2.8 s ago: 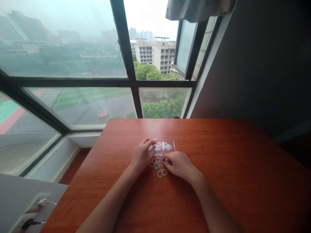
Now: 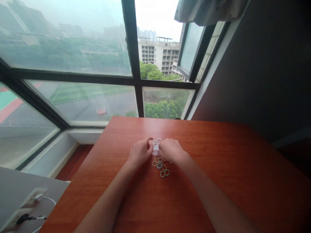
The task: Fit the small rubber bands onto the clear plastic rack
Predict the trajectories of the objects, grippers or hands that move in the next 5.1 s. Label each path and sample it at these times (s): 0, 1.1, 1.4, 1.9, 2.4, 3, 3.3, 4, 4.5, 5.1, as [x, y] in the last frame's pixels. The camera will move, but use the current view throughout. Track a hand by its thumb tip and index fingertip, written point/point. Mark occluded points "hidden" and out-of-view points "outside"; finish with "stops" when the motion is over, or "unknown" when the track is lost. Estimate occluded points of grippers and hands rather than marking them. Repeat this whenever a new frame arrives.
clear plastic rack: [159, 147] [164, 149] [164, 149] [167, 148] stops
left hand: [152, 146]/[153, 141] [155, 147]/[156, 141] [155, 146]/[155, 139] [154, 146]/[155, 140] [154, 147]/[156, 145] [155, 149]/[157, 150] [156, 150]/[158, 151] [163, 161]/[161, 164] [160, 147]/[160, 147] [157, 146]/[158, 147]
right hand: [161, 151]/[161, 150] [166, 141]/[167, 142] [168, 143]/[167, 143] [168, 160]/[166, 161] [165, 163]/[162, 164] [166, 163]/[165, 166] [168, 162]/[166, 163] [172, 156]/[171, 159] [174, 160]/[171, 162] [171, 162]/[167, 165]

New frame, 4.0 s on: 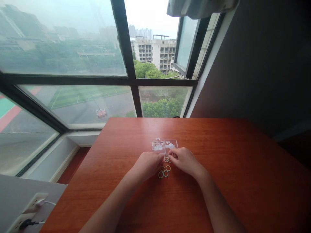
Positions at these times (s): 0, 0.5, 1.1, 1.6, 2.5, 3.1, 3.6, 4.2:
left hand: [161, 161]/[160, 164] [158, 147]/[158, 147] [154, 147]/[156, 147] [151, 158]/[152, 161] [154, 164]/[154, 168] [154, 155]/[155, 156] [151, 148]/[152, 149] [153, 151]/[156, 152]
right hand: [170, 156]/[170, 159] [172, 159]/[170, 162] [169, 162]/[165, 165] [170, 161]/[167, 163] [168, 161]/[167, 163] [168, 161]/[167, 163] [164, 162]/[162, 164] [162, 160]/[161, 160]

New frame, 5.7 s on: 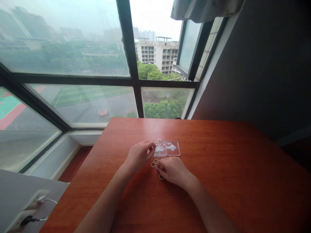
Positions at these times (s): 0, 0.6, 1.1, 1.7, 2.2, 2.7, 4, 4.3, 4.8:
blue rubber band: [157, 166] [163, 155] [162, 155] hidden hidden hidden hidden hidden hidden
left hand: [152, 150]/[154, 151] [157, 154]/[159, 154] [160, 158]/[163, 158] [152, 152]/[153, 154] [153, 151]/[154, 153] [152, 151]/[154, 152] stops
right hand: [161, 169]/[160, 171] [167, 158]/[165, 159] [167, 158]/[164, 158] [168, 162]/[166, 164] [167, 163]/[166, 165] [171, 162]/[169, 164] [169, 157]/[167, 157] stops

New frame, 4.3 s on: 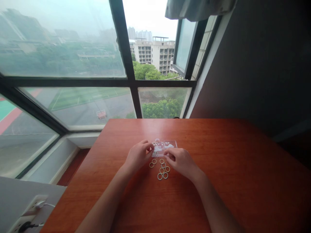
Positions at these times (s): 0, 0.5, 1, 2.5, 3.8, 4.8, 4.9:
pale green rubber band: [163, 165] [163, 165] [163, 165] [162, 153] hidden hidden hidden
pale green rubber band: [160, 176] [160, 176] [160, 176] [160, 176] [160, 176] [159, 163] [160, 154]
left hand: [152, 150]/[153, 152] [152, 150]/[154, 151] [152, 150]/[153, 151] [158, 154]/[159, 156] [151, 150]/[153, 151] [155, 151]/[156, 153] [158, 153]/[158, 154]
right hand: [167, 157]/[166, 157] [167, 157]/[166, 158] [168, 158]/[166, 160] [166, 156]/[164, 156] [167, 165]/[163, 166] [163, 162]/[161, 163] [164, 158]/[163, 158]

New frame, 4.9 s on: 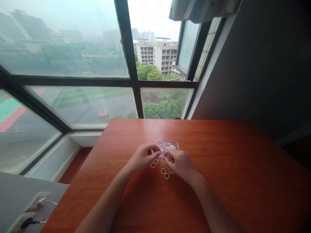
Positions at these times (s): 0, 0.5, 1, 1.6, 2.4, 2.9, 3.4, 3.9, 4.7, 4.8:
pale green rubber band: [167, 176] [167, 176] [167, 176] [167, 177] [166, 152] hidden hidden hidden hidden hidden
yellow rubber band: [171, 171] [171, 171] [171, 171] [171, 171] [171, 171] [171, 171] [171, 171] [171, 170] [166, 152] [166, 152]
left hand: [159, 153]/[160, 155] [161, 157]/[161, 158] [152, 151]/[154, 152] [153, 148]/[154, 149] [163, 155]/[164, 157] [154, 149]/[155, 151] [153, 150]/[154, 151] [153, 151]/[155, 152] [164, 155]/[165, 158] [164, 156]/[164, 158]
right hand: [166, 158]/[164, 158] [165, 157]/[164, 157] [168, 163]/[166, 165] [170, 173]/[167, 175] [168, 155]/[167, 155] [169, 156]/[167, 156] [169, 156]/[167, 157] [173, 169]/[172, 170] [169, 154]/[168, 154] [168, 154]/[168, 154]

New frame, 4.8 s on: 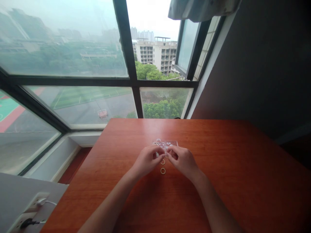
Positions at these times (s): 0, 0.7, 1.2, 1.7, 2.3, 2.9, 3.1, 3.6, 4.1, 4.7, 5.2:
yellow rubber band: [163, 162] [163, 162] [163, 162] [163, 153] [163, 154] [163, 154] hidden hidden hidden hidden hidden
yellow rubber band: [163, 171] [163, 171] [163, 171] [163, 171] [163, 171] [164, 167] [164, 154] [164, 154] [163, 151] hidden hidden
left hand: [164, 156]/[164, 158] [156, 151]/[157, 151] [155, 152]/[158, 153] [162, 153]/[162, 156] [157, 152]/[159, 152] [157, 151]/[159, 152] [160, 153]/[162, 155] [161, 154]/[162, 156] [159, 152]/[160, 152] [154, 150]/[156, 151] [154, 151]/[157, 151]
right hand: [168, 154]/[167, 154] [167, 159]/[166, 160] [167, 166]/[165, 167] [167, 156]/[163, 156] [166, 164]/[166, 166] [166, 163]/[166, 165] [167, 155]/[167, 157] [168, 153]/[166, 153] [168, 153]/[166, 154] [160, 165]/[157, 165] [163, 163]/[162, 165]

